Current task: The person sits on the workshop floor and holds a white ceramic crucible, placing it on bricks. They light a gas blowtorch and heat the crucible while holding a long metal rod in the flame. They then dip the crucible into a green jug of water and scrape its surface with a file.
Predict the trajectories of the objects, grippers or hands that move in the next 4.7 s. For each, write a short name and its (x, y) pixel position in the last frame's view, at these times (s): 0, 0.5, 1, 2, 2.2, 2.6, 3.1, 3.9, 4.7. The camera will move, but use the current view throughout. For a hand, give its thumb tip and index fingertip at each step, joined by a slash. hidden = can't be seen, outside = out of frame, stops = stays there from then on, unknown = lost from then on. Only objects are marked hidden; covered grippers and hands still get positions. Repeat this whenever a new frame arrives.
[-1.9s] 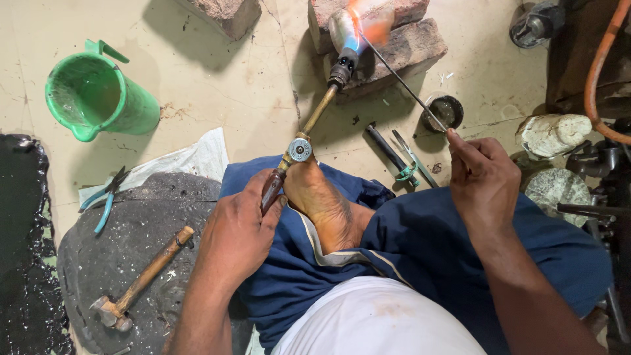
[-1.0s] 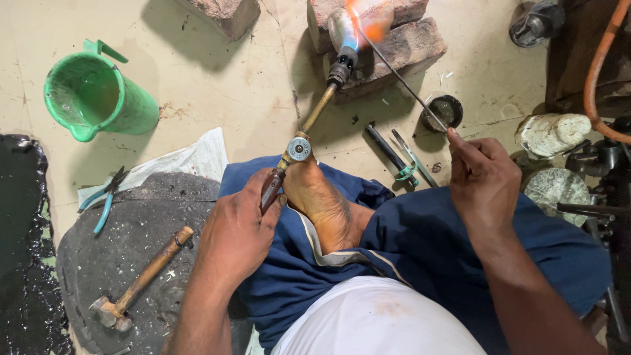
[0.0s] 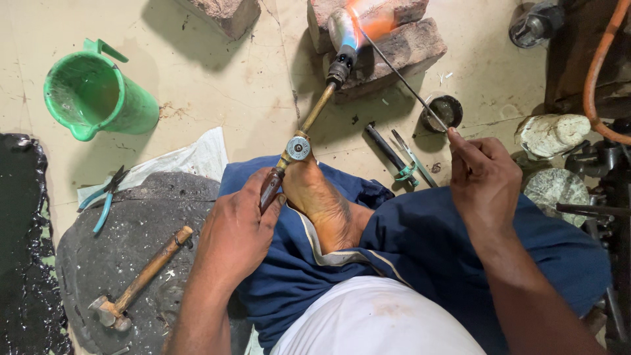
brass gas blowtorch: (298, 147) (293, 142) (295, 138) (292, 135) (293, 134) (294, 134) (291, 129) (279, 111) (282, 113)
long thin metal rod: (407, 84) (406, 80) (411, 73) (409, 63) (409, 64) (411, 65) (412, 60) (417, 50) (420, 49)
left hand: (281, 199)/(269, 169) (278, 193)/(268, 167) (280, 190)/(270, 162) (276, 188)/(266, 161) (277, 187)/(265, 159) (276, 189)/(265, 161) (273, 184)/(259, 155) (265, 170)/(257, 146) (267, 171)/(255, 147)
right hand: (454, 147)/(451, 130) (453, 142)/(449, 123) (459, 135)/(455, 117) (463, 129)/(457, 111) (462, 128)/(456, 111) (462, 125)/(458, 114) (470, 114)/(463, 104) (480, 95)/(474, 87) (484, 97)/(482, 91)

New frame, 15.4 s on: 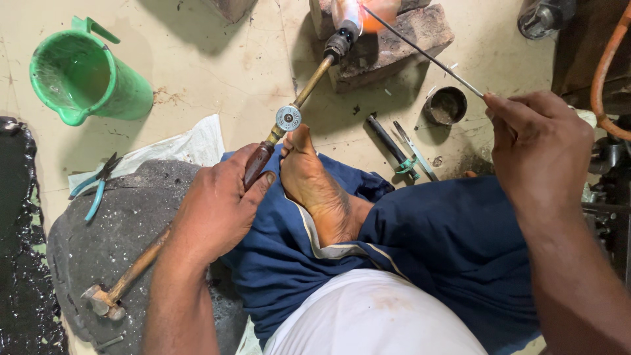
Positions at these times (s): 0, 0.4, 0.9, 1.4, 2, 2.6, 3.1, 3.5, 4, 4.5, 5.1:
brass gas blowtorch: (288, 117) (288, 115) (287, 114) (286, 114) (252, 105) (346, 141) (289, 90) (194, 37) (218, 46) (214, 44) (186, 54)
long thin metal rod: (430, 57) (430, 56) (429, 51) (448, 62) (449, 122) (441, 103) (441, 103) (441, 103) (449, 110) (452, 127) (510, 87)
left hand: (271, 175)/(262, 149) (270, 175)/(261, 148) (270, 174)/(261, 148) (269, 173)/(260, 147) (260, 163)/(242, 138) (319, 201)/(309, 148) (284, 159)/(269, 127) (220, 85)/(209, 83) (233, 81)/(196, 53) (210, 32)/(205, 69) (214, 61)/(179, 41)
right hand: (493, 111)/(490, 96) (494, 109)/(490, 95) (496, 105)/(490, 91) (506, 124)/(510, 110) (458, 160)/(457, 147) (363, 194)/(367, 143) (269, 128)/(259, 94) (423, 152)/(450, 113) (445, 188)/(451, 176) (450, 202)/(455, 196) (475, 142)/(486, 134)

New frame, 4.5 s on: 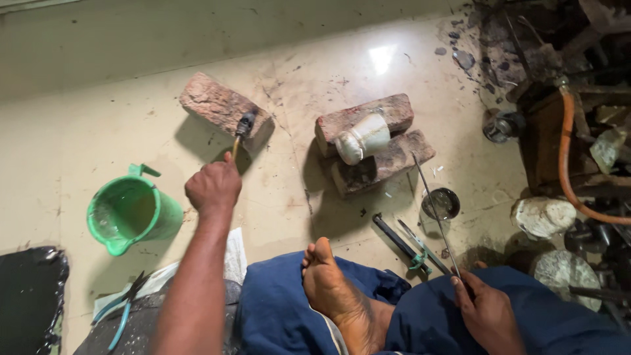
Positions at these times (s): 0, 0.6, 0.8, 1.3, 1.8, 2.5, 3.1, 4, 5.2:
brass gas blowtorch: (234, 158) (215, 172) (208, 183) stops
long thin metal rod: (437, 217) (469, 193) (484, 208) stops
white ceramic crucible: (363, 138) (363, 138) (363, 138) (363, 138) (363, 138) (349, 160) (304, 179) (65, 225) (79, 231)
metal tweezers: (424, 248) (424, 248) (424, 248) (402, 262) (414, 186) (391, 168) (341, 179) (66, 244) (102, 207)
left hand: (229, 147)/(222, 175) (234, 172)/(207, 159) (254, 236)/(235, 222) (278, 251)/(265, 243) (278, 253)/(269, 248) (280, 254)/(272, 253) (292, 243)/(286, 244) (341, 228)/(336, 235) (336, 230)/(331, 236)
right hand: (456, 278)/(460, 271) (465, 219)/(474, 211) (423, 242)/(424, 230) (407, 245)/(404, 239) (421, 179)/(412, 164) (406, 162)/(404, 153) (395, 149)/(393, 141) (178, 193)/(189, 196) (191, 160)/(195, 160)

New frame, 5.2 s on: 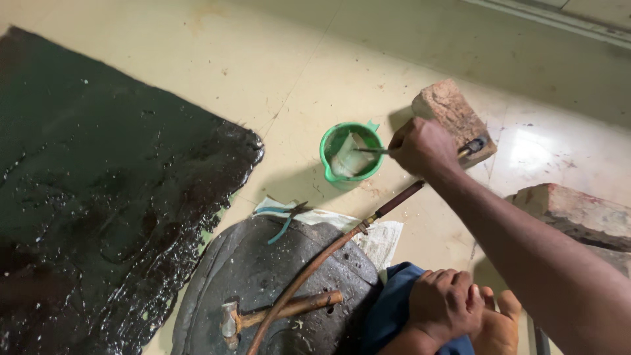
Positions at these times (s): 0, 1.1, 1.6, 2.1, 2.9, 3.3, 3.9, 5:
white ceramic crucible: (351, 157) (354, 145) (349, 144) (351, 143) (338, 153) (332, 140) (426, 256) outside
metal tweezers: (380, 151) (386, 150) (385, 156) (415, 170) (545, 346) outside outside outside
left hand: (476, 292)/(465, 292) (472, 291)/(463, 287) (334, 169)/(312, 103) (339, 162)/(343, 116) (343, 164)/(337, 132) (340, 158)/(323, 120) (412, 249)/(409, 245) outside
right hand: (393, 148)/(393, 149) (393, 155)/(392, 153) (393, 163)/(390, 158) (420, 179)/(418, 174) outside outside outside outside

